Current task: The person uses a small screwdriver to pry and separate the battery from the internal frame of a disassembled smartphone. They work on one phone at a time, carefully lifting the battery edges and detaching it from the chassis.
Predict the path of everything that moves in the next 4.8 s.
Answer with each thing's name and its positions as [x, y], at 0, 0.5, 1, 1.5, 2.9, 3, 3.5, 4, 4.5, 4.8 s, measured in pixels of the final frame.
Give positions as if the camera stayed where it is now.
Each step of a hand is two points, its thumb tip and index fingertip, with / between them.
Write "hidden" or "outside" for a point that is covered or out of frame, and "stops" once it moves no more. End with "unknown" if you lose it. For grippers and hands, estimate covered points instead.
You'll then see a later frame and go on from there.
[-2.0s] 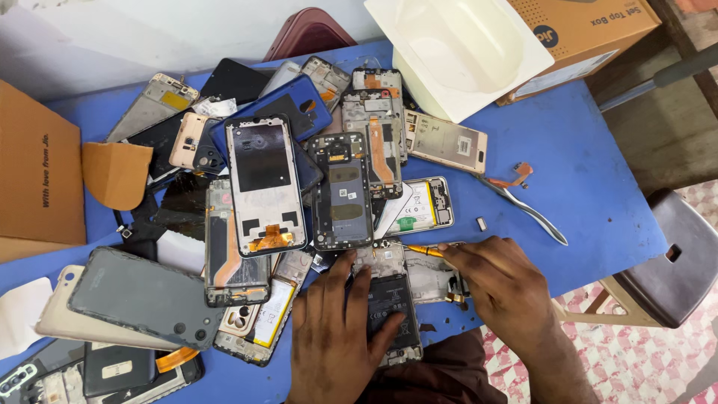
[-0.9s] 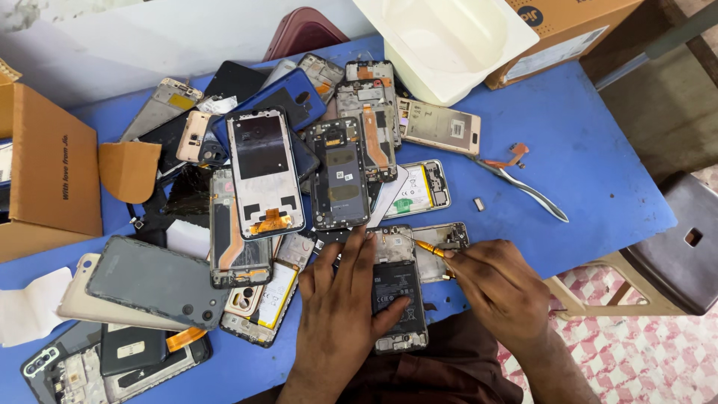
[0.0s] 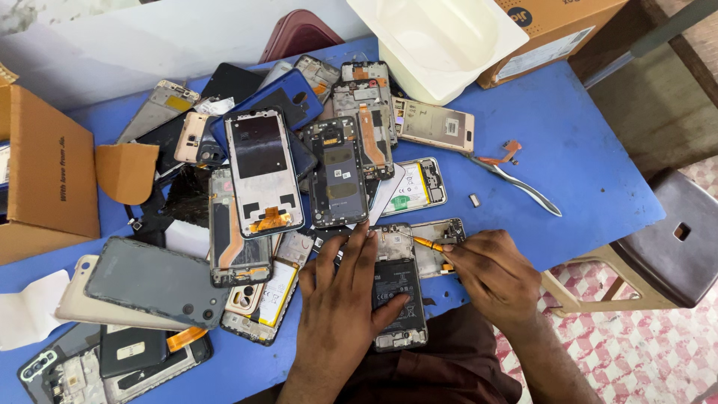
small orange screwdriver: [444, 249] [444, 253] [446, 258] [441, 265] [411, 258] [413, 259] [411, 261] [410, 261] [407, 261] [400, 256]
phone chassis with black Mi battery: [395, 287] [394, 291] [400, 294] [401, 296] [396, 302] stops
left hand: [406, 302]/[370, 240] [407, 303]/[369, 240] [419, 308]/[379, 239] [415, 297]/[379, 231] [373, 257]/[376, 240] stops
right hand: [447, 256]/[452, 246] [448, 259]/[451, 252] [444, 263]/[451, 255] [437, 269]/[445, 254] [424, 273]/[415, 254] [423, 273]/[414, 255] [426, 276]/[415, 255] [422, 275]/[414, 256] [424, 284]/[410, 259] [424, 279]/[408, 259]

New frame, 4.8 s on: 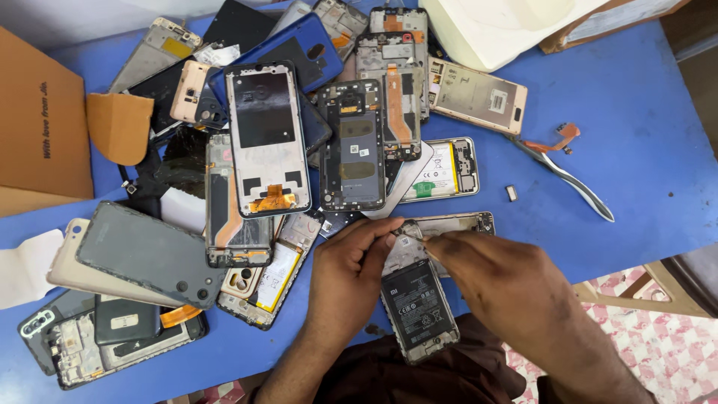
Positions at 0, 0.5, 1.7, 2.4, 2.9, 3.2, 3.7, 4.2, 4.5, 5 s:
right hand: [447, 268]/[432, 245] [437, 279]/[425, 250] [434, 267]/[428, 249] [439, 264]/[427, 248] [437, 266]/[427, 249] [435, 266]/[427, 249] [430, 263]/[427, 247] [427, 259]/[425, 241] [427, 266]/[423, 246] [429, 269]/[419, 246]

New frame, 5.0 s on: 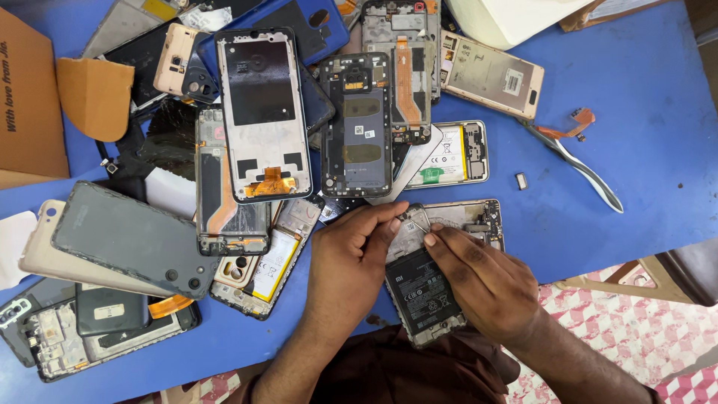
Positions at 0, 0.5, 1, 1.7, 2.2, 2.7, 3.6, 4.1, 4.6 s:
small orange screwdriver: [427, 233] [450, 225] [451, 227] [444, 233] [439, 235] stops
left hand: [396, 226]/[402, 208] [410, 234]/[413, 214] [408, 229]/[411, 210] [407, 227]/[412, 206] [406, 229]/[413, 208] [410, 230]/[413, 210] [405, 231]/[407, 214] stops
right hand: [439, 257]/[431, 235] [449, 241]/[447, 222] [454, 233]/[462, 223] [446, 243]/[454, 230] [439, 248]/[446, 233] [441, 243]/[450, 232] [441, 246]/[446, 228] [444, 249]/[445, 235] [448, 247]/[448, 236]

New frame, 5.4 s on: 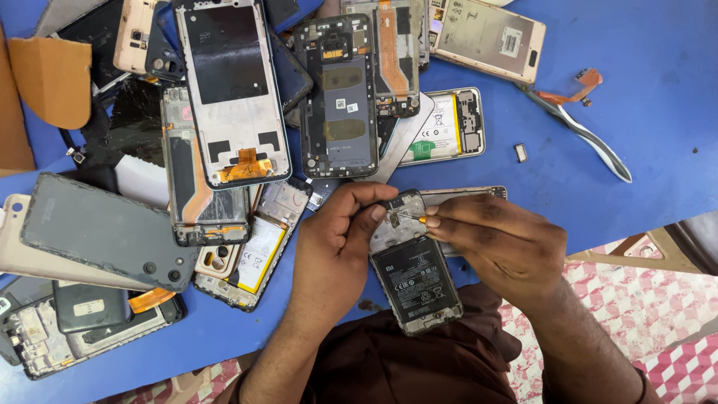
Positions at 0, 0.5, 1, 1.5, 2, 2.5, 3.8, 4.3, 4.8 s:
small orange screwdriver: [425, 220] [426, 222] [426, 221] [475, 198] [441, 208] [428, 220] [433, 215] [425, 231] [414, 237]
phone chassis with black Mi battery: [412, 264] [412, 264] [410, 262] [405, 261] [393, 263] [390, 259] stops
tiny black phone component with flex cable: [394, 218] [394, 219] [396, 210] [387, 210] [377, 210] hidden [388, 223] hidden hidden
left hand: [381, 211]/[390, 194] [381, 209]/[391, 195] [376, 208]/[390, 194] [370, 204]/[387, 184] [357, 214]/[369, 182] stops
right hand: [441, 229]/[434, 220] [442, 231]/[436, 223] [437, 231]/[436, 218] [476, 201]/[477, 177] [396, 242]/[413, 194] [391, 218]/[393, 205] [387, 239]/[398, 196] [382, 232]/[391, 207] [399, 212]/[390, 206]

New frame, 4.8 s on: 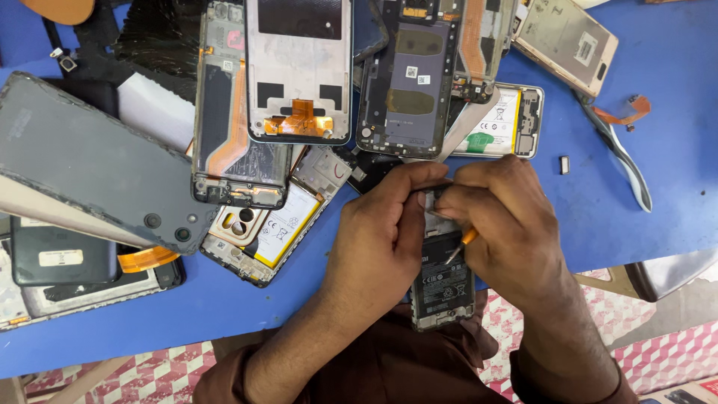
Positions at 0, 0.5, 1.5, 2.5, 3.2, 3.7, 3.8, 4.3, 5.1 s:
small orange screwdriver: [470, 236] [531, 231] outside [546, 292] [523, 338] [476, 339] [472, 337] [464, 342] [459, 337]
phone chassis with black Mi battery: [442, 258] [437, 252] [437, 249] [384, 215] [392, 217] stops
left hand: [417, 200]/[436, 168] [409, 197]/[427, 167] [407, 191]/[415, 164] [354, 196]/[333, 131] [354, 194]/[345, 152] [356, 187]/[353, 152] [354, 190]/[347, 153] stops
right hand: [452, 206]/[453, 199] [467, 192]/[478, 189] [693, 197]/[694, 195] [509, 296]/[520, 263] [533, 340]/[490, 319] [456, 312]/[461, 306] [454, 314]/[462, 309] [448, 312]/[455, 308] [427, 318]/[435, 299]

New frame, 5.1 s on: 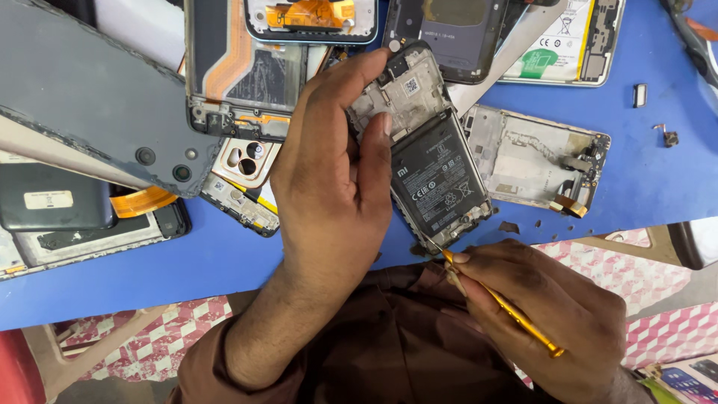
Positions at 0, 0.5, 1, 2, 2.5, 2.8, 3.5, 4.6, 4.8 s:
small orange screwdriver: [498, 297] [506, 282] [515, 306] [512, 301] [507, 302] [479, 314] [506, 301] [448, 279] [447, 278]
right hand: [460, 276]/[471, 254] [463, 256]/[480, 241] [463, 281]/[487, 265] [460, 272]/[482, 258] [461, 289]/[471, 257] [438, 284]/[457, 272] [458, 286]/[473, 265] [431, 271]/[432, 273] [430, 266]/[432, 270]

